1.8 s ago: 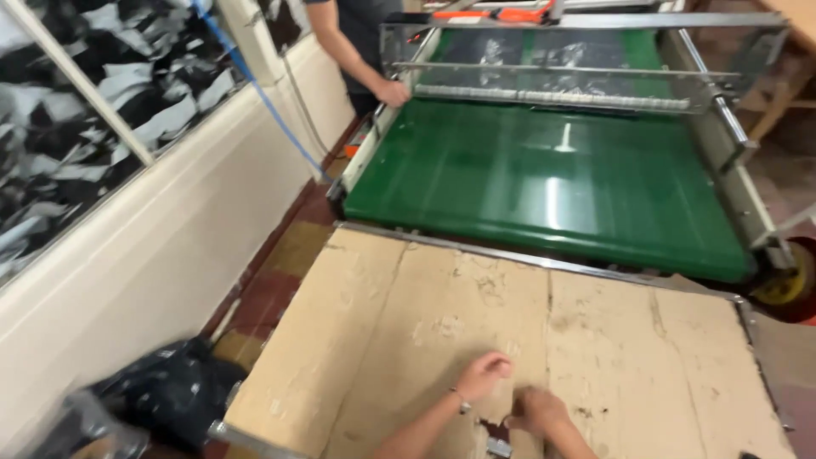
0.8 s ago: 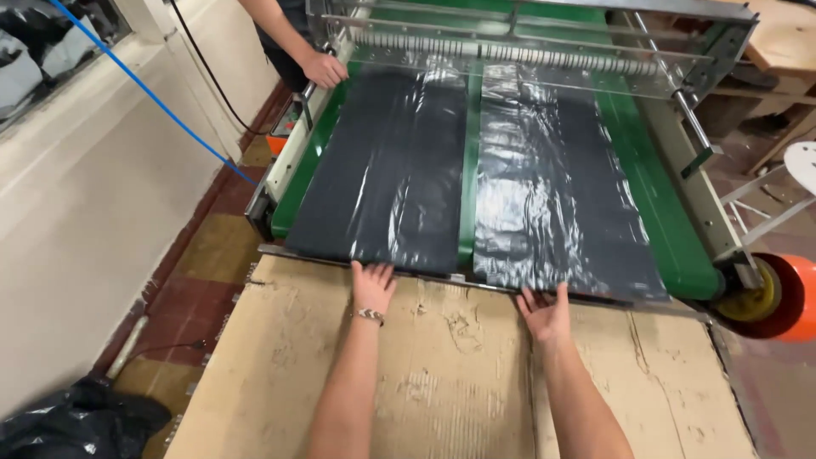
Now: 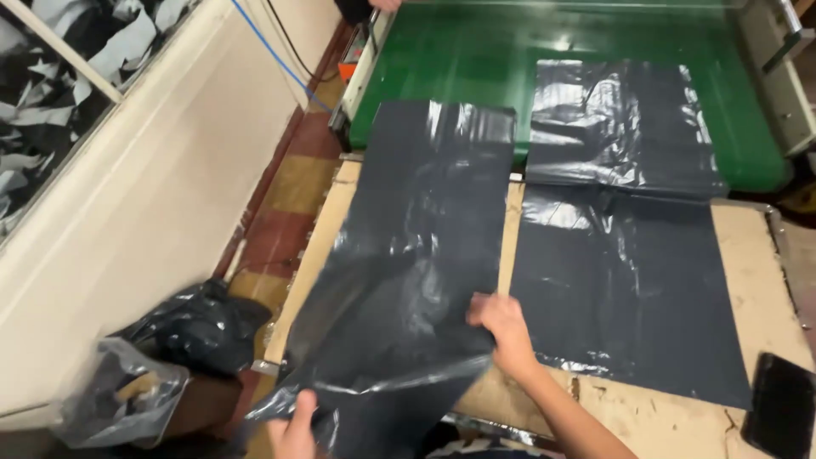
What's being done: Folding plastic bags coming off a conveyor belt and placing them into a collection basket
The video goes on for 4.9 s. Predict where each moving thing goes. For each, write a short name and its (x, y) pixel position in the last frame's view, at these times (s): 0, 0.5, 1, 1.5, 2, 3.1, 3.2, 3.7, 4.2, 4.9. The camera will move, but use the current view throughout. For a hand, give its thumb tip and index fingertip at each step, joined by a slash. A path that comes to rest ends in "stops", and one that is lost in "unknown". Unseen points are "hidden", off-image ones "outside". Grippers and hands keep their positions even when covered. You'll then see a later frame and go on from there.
dark gray plastic bag: (408, 268) (398, 252) (405, 238) (420, 241) (430, 223) (421, 268) (420, 269) (406, 279) (406, 303) (400, 314)
left hand: (306, 391)/(294, 375) (355, 232)/(350, 210) (344, 319)/(337, 326) (351, 270)/(346, 270) (430, 261)/(421, 234) (365, 254)/(352, 241) (365, 257)/(346, 239) (396, 308)/(385, 272) (389, 376)/(379, 367) (373, 291)/(358, 277)
right hand: (470, 337)/(471, 320) (508, 273)/(509, 273) (497, 311)/(505, 306) (501, 247)/(503, 246) (487, 205)/(517, 195) (514, 334)/(499, 318) (509, 336)/(501, 317) (440, 281)/(456, 249) (405, 380)/(395, 351) (605, 337)/(616, 334)

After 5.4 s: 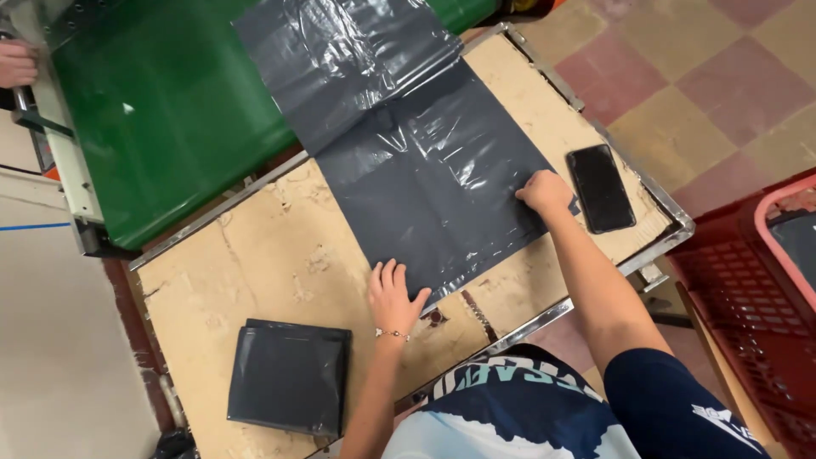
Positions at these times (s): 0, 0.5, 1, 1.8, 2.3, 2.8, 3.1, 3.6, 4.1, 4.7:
dark gray plastic bag: (408, 134) (406, 128) (395, 125) (402, 132) (409, 135) (414, 172) (417, 191) (425, 190) (428, 190) (451, 229)
left hand: (426, 294)/(402, 268) (448, 289)/(427, 266) (444, 292)/(430, 268) (452, 300)/(421, 268) (411, 307)/(404, 287) unknown
right hand: (519, 196)/(530, 191) (519, 188)/(533, 180) (531, 173)/(543, 163) (509, 188)/(531, 176) (534, 153)/(549, 115) unknown

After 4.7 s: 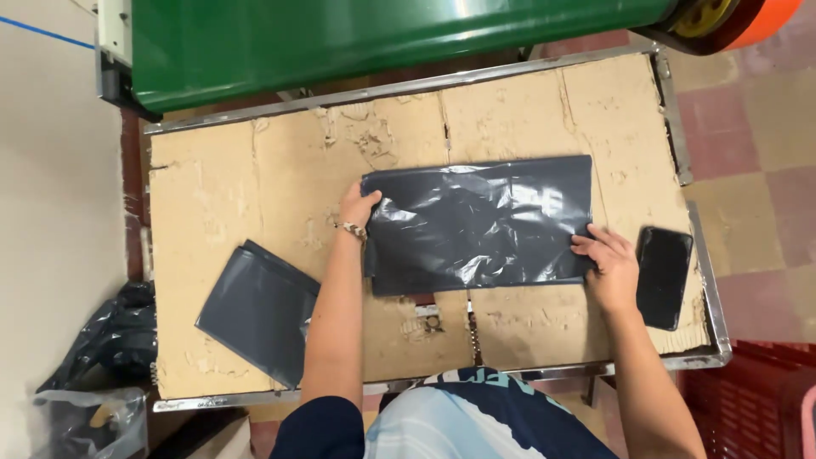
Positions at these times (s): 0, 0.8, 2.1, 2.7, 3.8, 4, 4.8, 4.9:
dark gray plastic bag: (259, 312) (259, 312) (259, 312) (271, 291) (525, 404) outside (741, 419) (736, 420)
dark gray plastic bag: (479, 224) (480, 243) (490, 283) (271, 287) (526, 407) outside (748, 421) (743, 422)
left hand: (382, 187)/(370, 177) (455, 314)/(444, 307) (395, 310)/(386, 294) (224, 267)/(214, 267) (401, 425)/(389, 403) (434, 403)/(433, 390) (511, 392)/(510, 382) (513, 395)/(511, 383)
right hand: (594, 262)/(575, 249) (457, 318)/(450, 291) (522, 290)/(526, 273) (305, 305)/(310, 298) (588, 438)/(606, 411) outside (757, 447)/(748, 445) (752, 448)/(744, 443)

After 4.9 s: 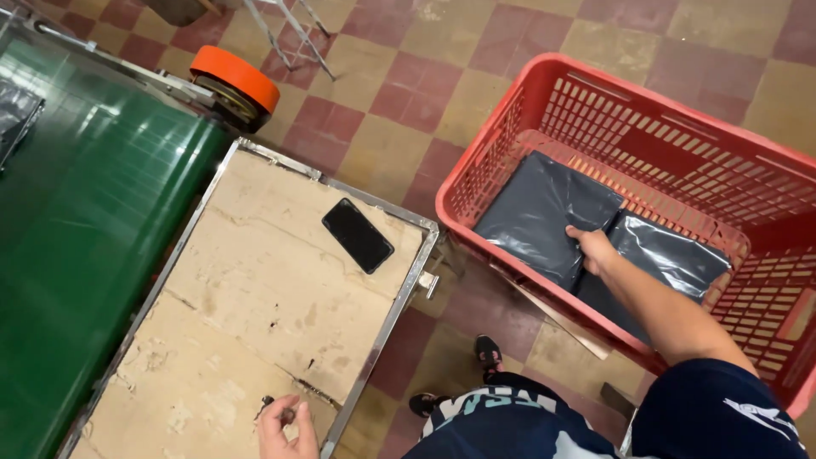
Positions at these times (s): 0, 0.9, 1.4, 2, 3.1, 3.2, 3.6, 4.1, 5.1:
left hand: (302, 403)/(295, 398) (272, 441)/(264, 434) outside (90, 412)/(99, 409) outside outside outside outside outside
right hand: (564, 227)/(564, 228) (441, 224)/(436, 216) (226, 357)/(224, 347) (158, 273)/(161, 275) outside outside (168, 418)/(179, 404) (205, 395)/(210, 383) (89, 412)/(84, 400)

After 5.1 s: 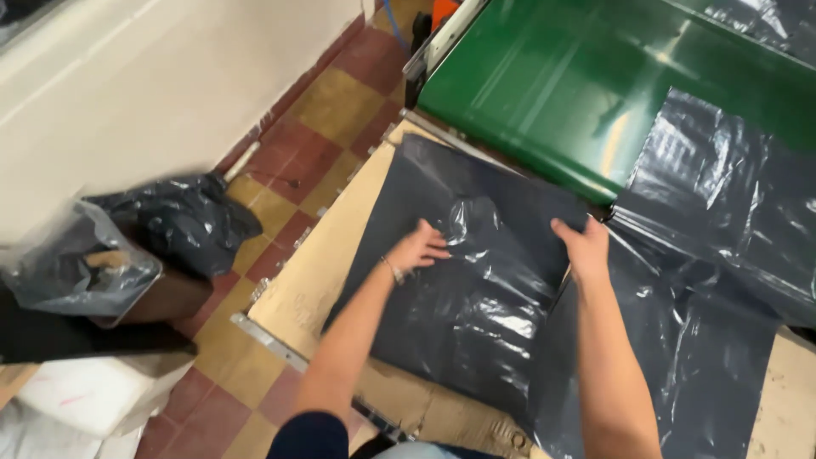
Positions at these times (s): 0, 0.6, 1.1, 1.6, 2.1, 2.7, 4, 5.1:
dark gray plastic bag: (459, 274) (439, 323) (433, 330) (449, 369) (411, 342) (393, 320) stops
dark gray plastic bag: (695, 280) (695, 280) (695, 280) (695, 280) (695, 280) (655, 327) outside (575, 365)
left hand: (426, 225)/(441, 235) (381, 251)/(371, 229) (369, 355)/(368, 343) (429, 320)/(432, 344) (404, 302)/(394, 283) (535, 441)/(547, 394) outside (631, 378)/(633, 348)
right hand: (548, 226)/(559, 219) (526, 397)/(510, 382) (482, 408)/(485, 378) (451, 435)/(442, 440) outside outside outside (708, 353)/(742, 366)

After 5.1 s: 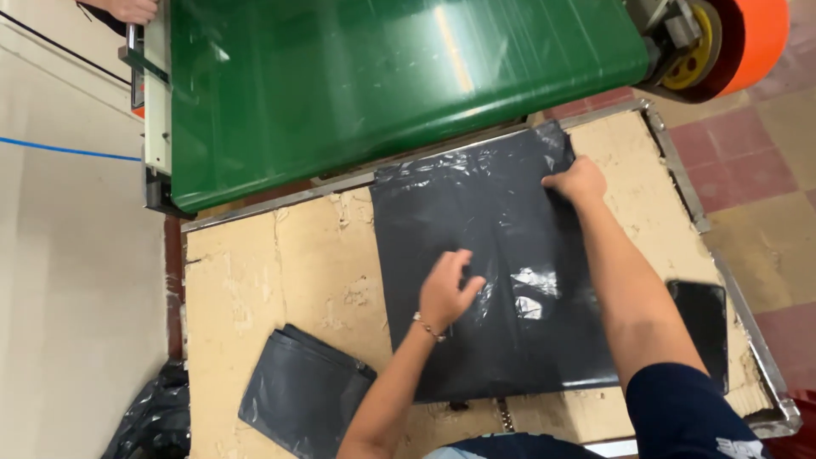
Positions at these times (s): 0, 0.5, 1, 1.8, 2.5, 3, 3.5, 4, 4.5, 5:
dark gray plastic bag: (303, 389) (303, 389) (303, 389) (303, 389) (303, 389) (303, 389) (318, 382) (311, 391) (316, 423) outside
dark gray plastic bag: (491, 268) (495, 279) (496, 325) (537, 374) (562, 367) (374, 380) (304, 393) (281, 417) (311, 442) outside
left hand: (476, 274)/(461, 249) (387, 247)/(437, 249) (406, 284)/(393, 271) (505, 354)/(503, 359) (525, 326)/(517, 316) (298, 404)/(282, 389) (258, 366)/(247, 357) (268, 384)/(240, 367) (303, 398)/(293, 375) outside
right hand: (542, 183)/(576, 167) (572, 227)/(590, 203) (599, 339)/(599, 330) (532, 436)/(527, 427) (585, 391)/(588, 393) (453, 358)/(450, 353) (340, 396)/(353, 384) outside outside/(354, 390) outside

